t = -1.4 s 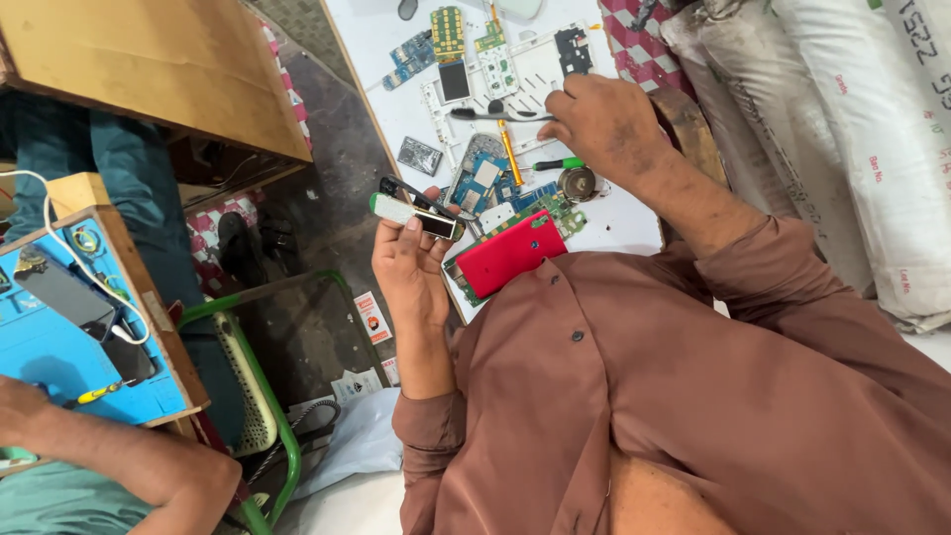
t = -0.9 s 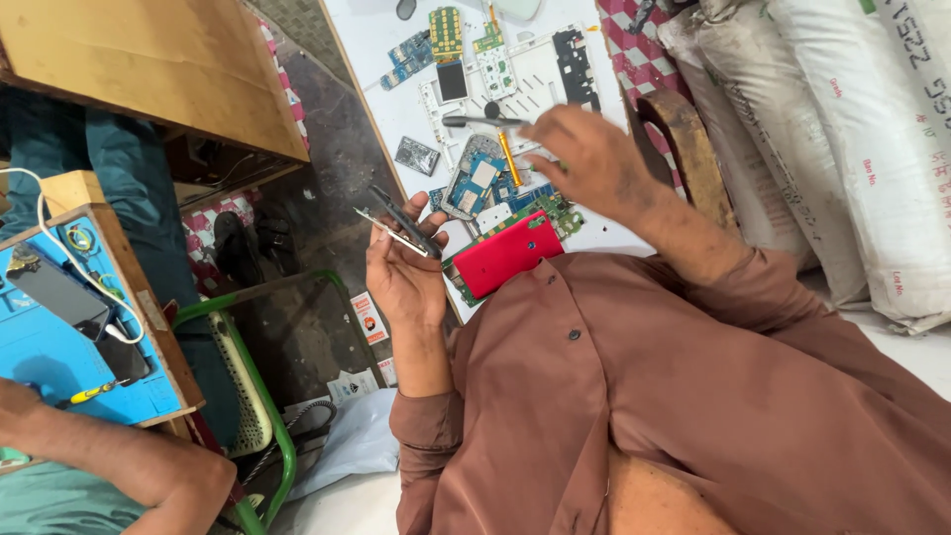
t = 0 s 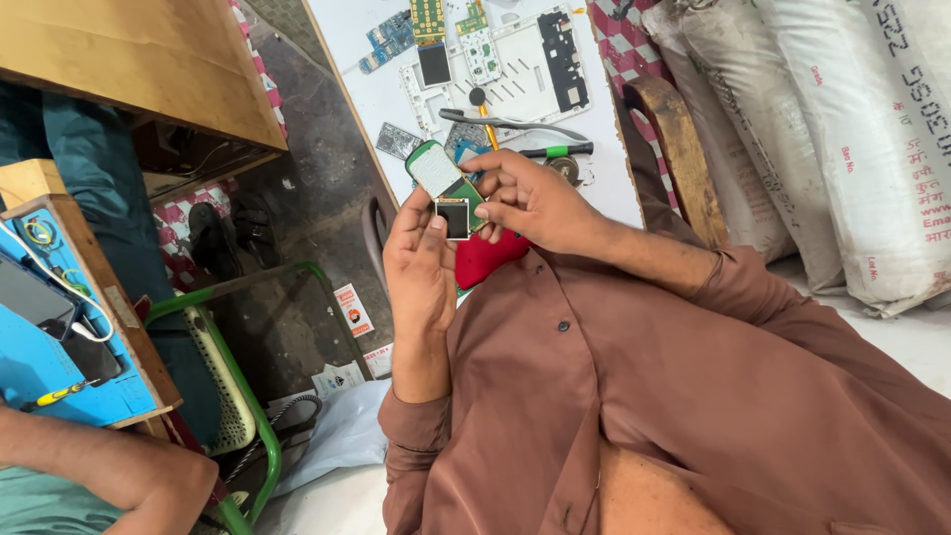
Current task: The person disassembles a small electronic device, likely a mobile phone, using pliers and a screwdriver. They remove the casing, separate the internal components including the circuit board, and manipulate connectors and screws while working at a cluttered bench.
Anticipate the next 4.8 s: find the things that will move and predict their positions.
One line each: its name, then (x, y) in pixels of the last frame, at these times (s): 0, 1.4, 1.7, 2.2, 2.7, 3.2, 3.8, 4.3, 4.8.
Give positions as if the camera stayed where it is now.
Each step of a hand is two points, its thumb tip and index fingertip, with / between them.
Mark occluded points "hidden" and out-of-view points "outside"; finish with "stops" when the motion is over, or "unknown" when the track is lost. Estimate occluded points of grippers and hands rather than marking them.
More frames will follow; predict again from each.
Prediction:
green circuit board with small screen: (446, 189) (446, 229) (457, 266) (468, 258) (459, 223) (461, 209) (473, 195) (477, 194) (486, 199)
black phone casing frame: hidden (442, 212) (461, 234) (455, 226) (445, 191) (449, 177) (464, 163) (462, 169) (469, 172)
left hand: (437, 219)/(436, 183) (462, 241)/(449, 227) (473, 243)/(460, 237) (475, 247)/(468, 238) (476, 234)/(450, 206) (470, 227)/(445, 199) (486, 220)/(471, 201) (486, 208)/(476, 208) (493, 209)/(485, 208)
right hand: (484, 210)/(465, 172) (482, 223)/(464, 197) (494, 238)/(462, 205) (493, 223)/(479, 215) (488, 204)/(490, 231) (489, 194)/(472, 211) (501, 182)/(484, 182) (503, 177)/(483, 184) (503, 179)/(491, 191)

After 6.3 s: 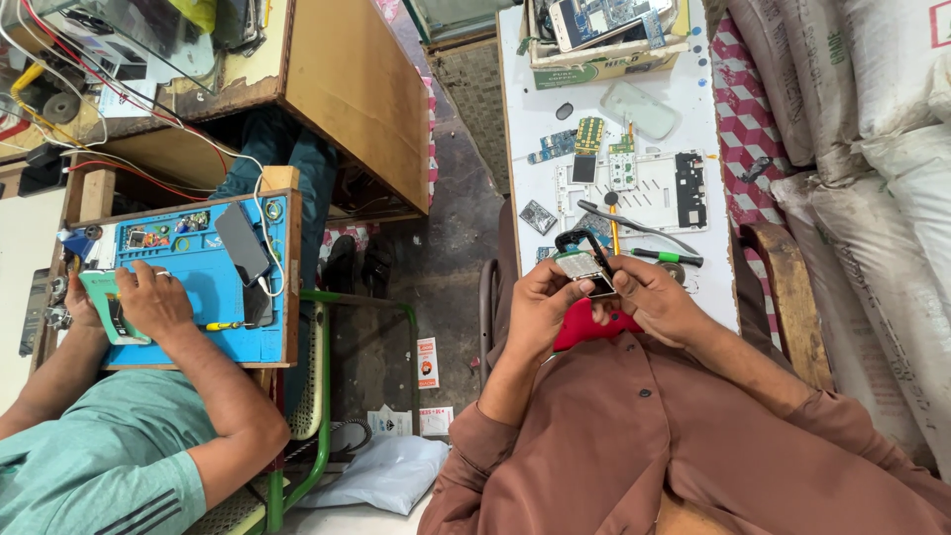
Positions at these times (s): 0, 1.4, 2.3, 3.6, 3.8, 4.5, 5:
green circuit board with small screen: (585, 273) (601, 283) (600, 281) (596, 262) (594, 267) (572, 279) (529, 273)
black phone casing frame: (582, 248) (592, 256) (593, 256) (592, 232) (591, 236) (573, 249) (539, 257)
left hand: (589, 283)/(584, 278) (599, 299)/(589, 301) (598, 294)/(595, 291) (597, 286)/(597, 261) (593, 284)/(593, 263) (573, 294)/(571, 283) (536, 281)/(536, 265)
right hand: (623, 275)/(588, 273) (621, 277)/(604, 295) (620, 274)/(606, 292) (621, 264)/(601, 278) (617, 269)/(597, 283) (603, 278)/(594, 299) (620, 267)/(597, 273)

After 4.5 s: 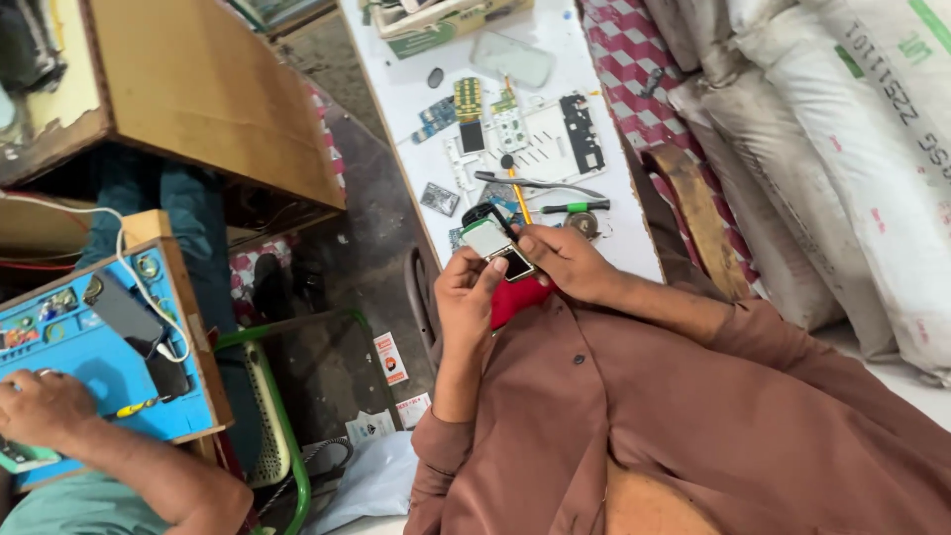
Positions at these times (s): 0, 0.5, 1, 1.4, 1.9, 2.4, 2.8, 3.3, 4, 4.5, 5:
green circuit board with small screen: (496, 248) (451, 255) (454, 244) (478, 232) (496, 216) (494, 218) (506, 224) (514, 223) (520, 222) (547, 203) (557, 204)
black phone casing frame: (489, 218) (456, 237) (453, 223) (475, 212) (491, 195) (490, 197) (497, 200) (504, 196) (509, 193) (534, 174) (541, 176)
orange-gold screwdriver: (520, 198) (520, 198) (520, 198) (516, 186) (562, 218) (564, 218) (569, 205) (602, 198) (590, 202) (627, 180) (620, 182)
left hand: (501, 263)/(496, 252) (461, 262)/(456, 245) (458, 254)/(455, 247) (480, 238)/(479, 235) (499, 221)/(498, 216) (501, 226)/(497, 220) (511, 229)/(507, 223) (520, 232)/(518, 222) (525, 233)/(521, 218) (551, 217)/(550, 207) (558, 218)/(557, 205)
right hand: (525, 240)/(523, 262) (536, 226)/(517, 237) (527, 213)/(525, 192) (528, 230)/(518, 211) (576, 224)/(570, 214) (588, 219)/(581, 211) (603, 190)/(594, 188) (644, 182)/(628, 181) (640, 193)/(625, 187) (681, 177)/(655, 178) (673, 174)/(653, 179)

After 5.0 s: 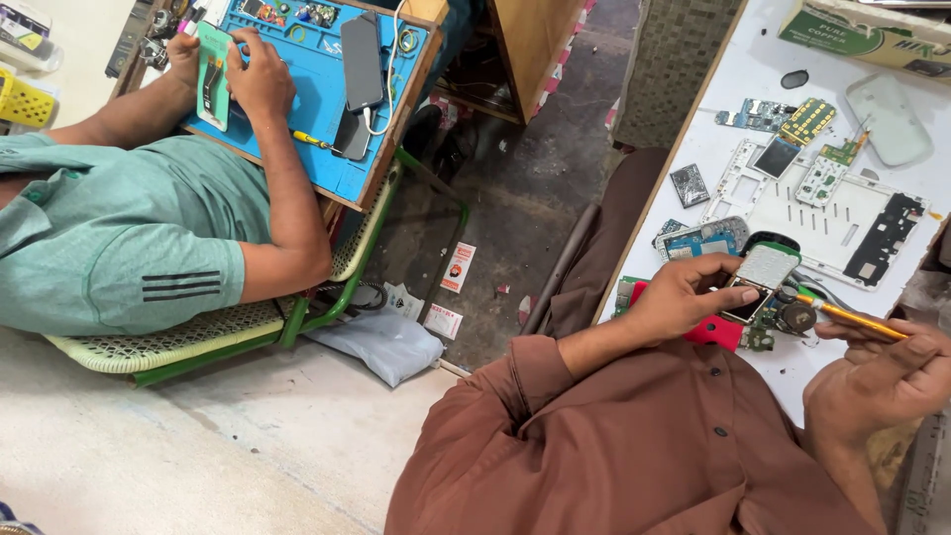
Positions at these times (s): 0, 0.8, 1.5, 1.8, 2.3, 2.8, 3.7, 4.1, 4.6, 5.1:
green circuit board with small screen: (759, 282) (746, 295) (731, 309) (726, 305) (720, 296) (633, 215) (653, 251) (681, 264) (686, 253) (655, 243)
black phone casing frame: (771, 247) (763, 262) (756, 276) (750, 274) (741, 263) (649, 193) (672, 234) (693, 239) (698, 228) (669, 221)
orange-gold screwdriver: (860, 318) (848, 326) (823, 312) (804, 308) (820, 321) (891, 320) (784, 311) (798, 278) (803, 300) (802, 315)
left hand: (750, 295)/(755, 283) (736, 309)/(749, 287) (717, 321)/(736, 301) (714, 318)/(734, 294) (708, 311)/(724, 291) (643, 235)/(644, 211) (667, 266)/(664, 252) (682, 271)/(700, 255) (689, 260)/(698, 244) (654, 257)/(660, 246)
right hand: (915, 355)/(875, 340) (829, 318)/(888, 305) (819, 305)/(853, 276) (812, 300)/(830, 273) (778, 320)/(865, 287) (829, 310)/outside (738, 300)/(837, 299) (755, 280)/(819, 245) (763, 295)/(839, 267) (764, 307)/(843, 296)

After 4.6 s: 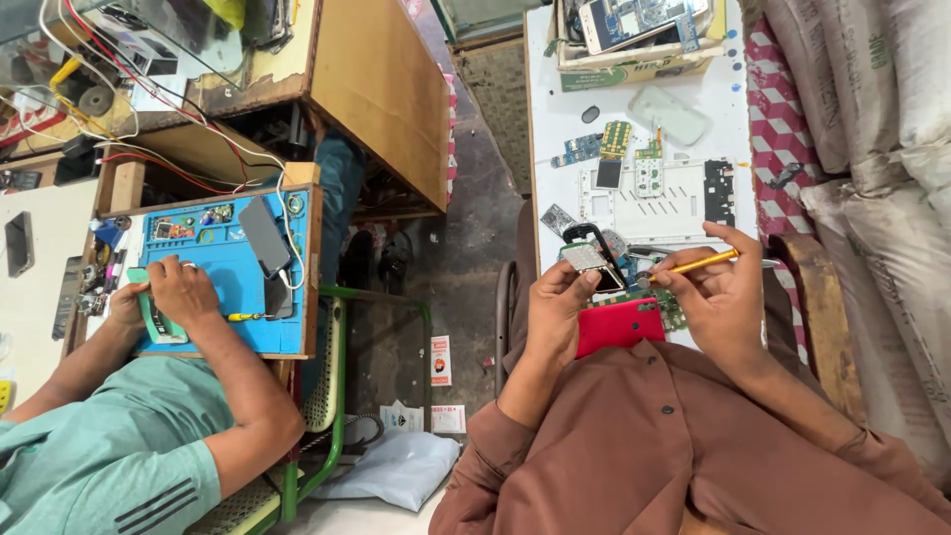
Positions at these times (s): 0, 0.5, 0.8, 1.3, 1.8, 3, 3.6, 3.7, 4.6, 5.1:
green circuit board with small screen: (593, 267) (566, 270) (550, 268) (553, 278) (553, 286) (568, 293) (574, 303) (571, 303) (575, 294) (571, 312)
black phone casing frame: (591, 244) (568, 247) (559, 250) (560, 257) (552, 265) (571, 273) (571, 274) (573, 272) (599, 270) (654, 236)
orange-gold screwdriver: (695, 265) (695, 276) (694, 278) (683, 285) (663, 305) (695, 229) (701, 229) (718, 239) (657, 267) (728, 236)
left hand: (597, 272)/(599, 256) (571, 281)/(571, 270) (559, 276)/(560, 259) (563, 286)/(561, 268) (567, 294)/(561, 269) (574, 296)/(574, 282) (574, 303)/(574, 295) (573, 305)/(572, 298) (582, 298)/(585, 291) (579, 321)/(574, 312)
right hand: (665, 274)/(705, 227) (667, 285)/(711, 251) (664, 292)/(706, 266) (661, 294)/(663, 269) (643, 324)/(671, 337) (660, 245)/(683, 209) (675, 237)/(699, 207) (690, 252)/(716, 216) (630, 284)/(628, 291) (686, 242)/(692, 246)

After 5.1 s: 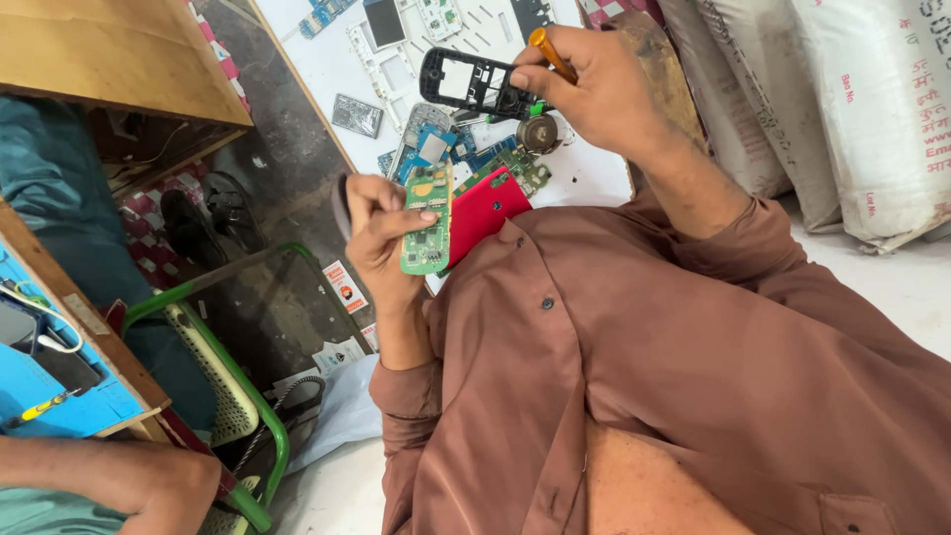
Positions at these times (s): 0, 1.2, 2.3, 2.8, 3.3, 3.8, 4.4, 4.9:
green circuit board with small screen: (426, 218) (430, 193) (407, 168) (408, 167) (411, 132) (414, 20) outside outside
black phone casing frame: (478, 85) (485, 52) stops
orange-gold screwdriver: (554, 56) (526, 8) (485, 116) (498, 150) stops
gray toothbrush: (527, 98) (527, 98) (527, 98) (527, 98) (521, 101) (483, 55) (448, 33) outside
left hand: (440, 223)/(428, 218) (415, 215)/(424, 191) (404, 179)/(377, 162) (406, 180)/(386, 162) (402, 140)/(393, 122) (422, 34)/outside (404, 16)/outside (407, 27)/outside
right hand: (516, 76)/(524, 76) (501, 17)/(513, 8) (492, 142)/(476, 103) (531, 97)/(526, 76) (560, 80)/(560, 64) (514, 26)/(499, 0) (496, 11)/outside outside

